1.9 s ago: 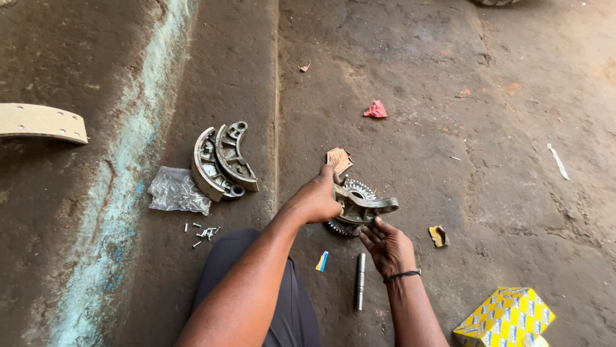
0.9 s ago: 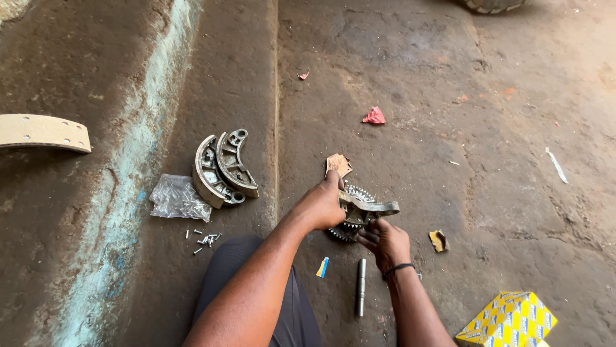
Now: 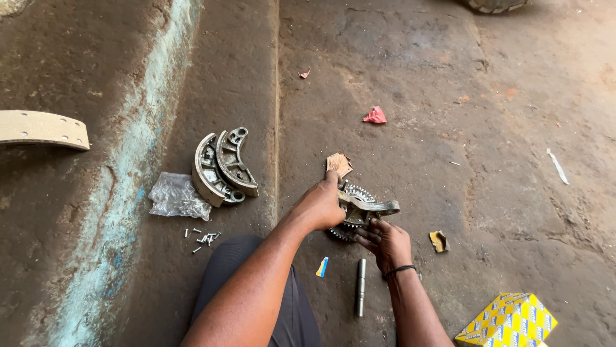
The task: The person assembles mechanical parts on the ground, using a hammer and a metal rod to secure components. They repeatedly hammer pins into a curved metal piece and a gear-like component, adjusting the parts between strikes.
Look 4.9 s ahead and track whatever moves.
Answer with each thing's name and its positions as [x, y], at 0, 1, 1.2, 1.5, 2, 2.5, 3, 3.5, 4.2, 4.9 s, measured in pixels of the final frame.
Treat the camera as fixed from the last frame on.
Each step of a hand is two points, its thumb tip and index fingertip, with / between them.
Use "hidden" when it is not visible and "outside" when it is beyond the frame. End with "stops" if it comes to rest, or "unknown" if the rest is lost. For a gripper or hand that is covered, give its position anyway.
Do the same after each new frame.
metal-handled hammer: hidden hidden hidden [400, 313] [400, 313] [400, 313] [400, 313] [402, 294] [393, 241] [393, 235]
right hand: [376, 218]/[371, 220] [376, 220]/[369, 221] [376, 220]/[368, 221] [374, 221]/[370, 224] [375, 221]/[371, 221] [374, 221]/[373, 223] [384, 227]/[382, 228] [398, 292]/[414, 296] [384, 240]/[391, 238] [391, 232]/[396, 226]

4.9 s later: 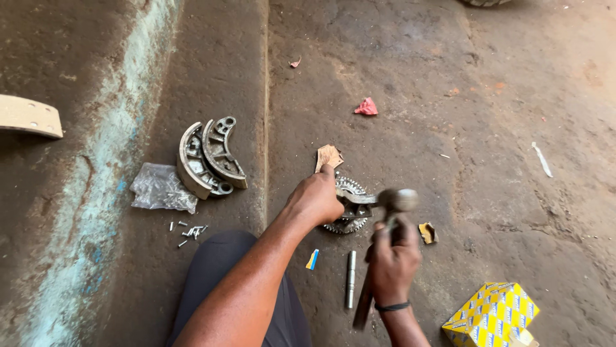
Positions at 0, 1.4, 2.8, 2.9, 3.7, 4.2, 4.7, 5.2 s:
metal-handled hammer: [388, 229] [386, 323] [386, 323] [386, 323] [386, 323] [395, 296] [396, 274] [390, 292]
left hand: [330, 201]/[322, 176] [327, 169]/[326, 182] [339, 212]/[324, 174] [338, 216]/[324, 179] [329, 214]/[321, 181] [326, 210]/[322, 183] [330, 208]/[312, 181] [329, 206]/[315, 180]
right hand: [381, 225]/[386, 219] [382, 213]/[384, 198] [369, 213]/[362, 214] [368, 215]/[362, 214] [367, 216]/[361, 216] [386, 290]/[414, 292] [389, 257]/[386, 263] [385, 249]/[390, 250]

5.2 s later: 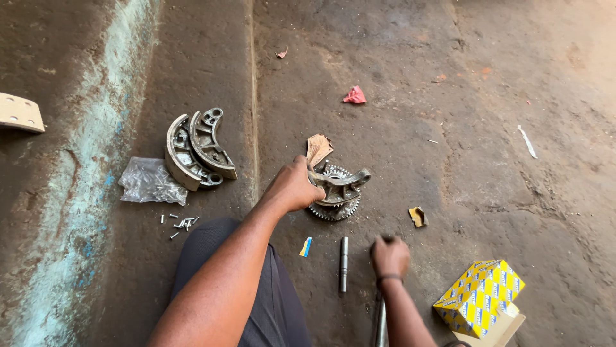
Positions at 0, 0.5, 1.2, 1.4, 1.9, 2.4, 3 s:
metal-handled hammer: [383, 275] [382, 302] [382, 302] [382, 302] [382, 302] [382, 302] [388, 274]
right hand: [378, 235]/[383, 236] [356, 195]/[350, 197] [361, 197]/[356, 199] [360, 199]/[355, 201] [359, 198]/[353, 200] [359, 198]/[352, 200] [378, 271]/[394, 281]

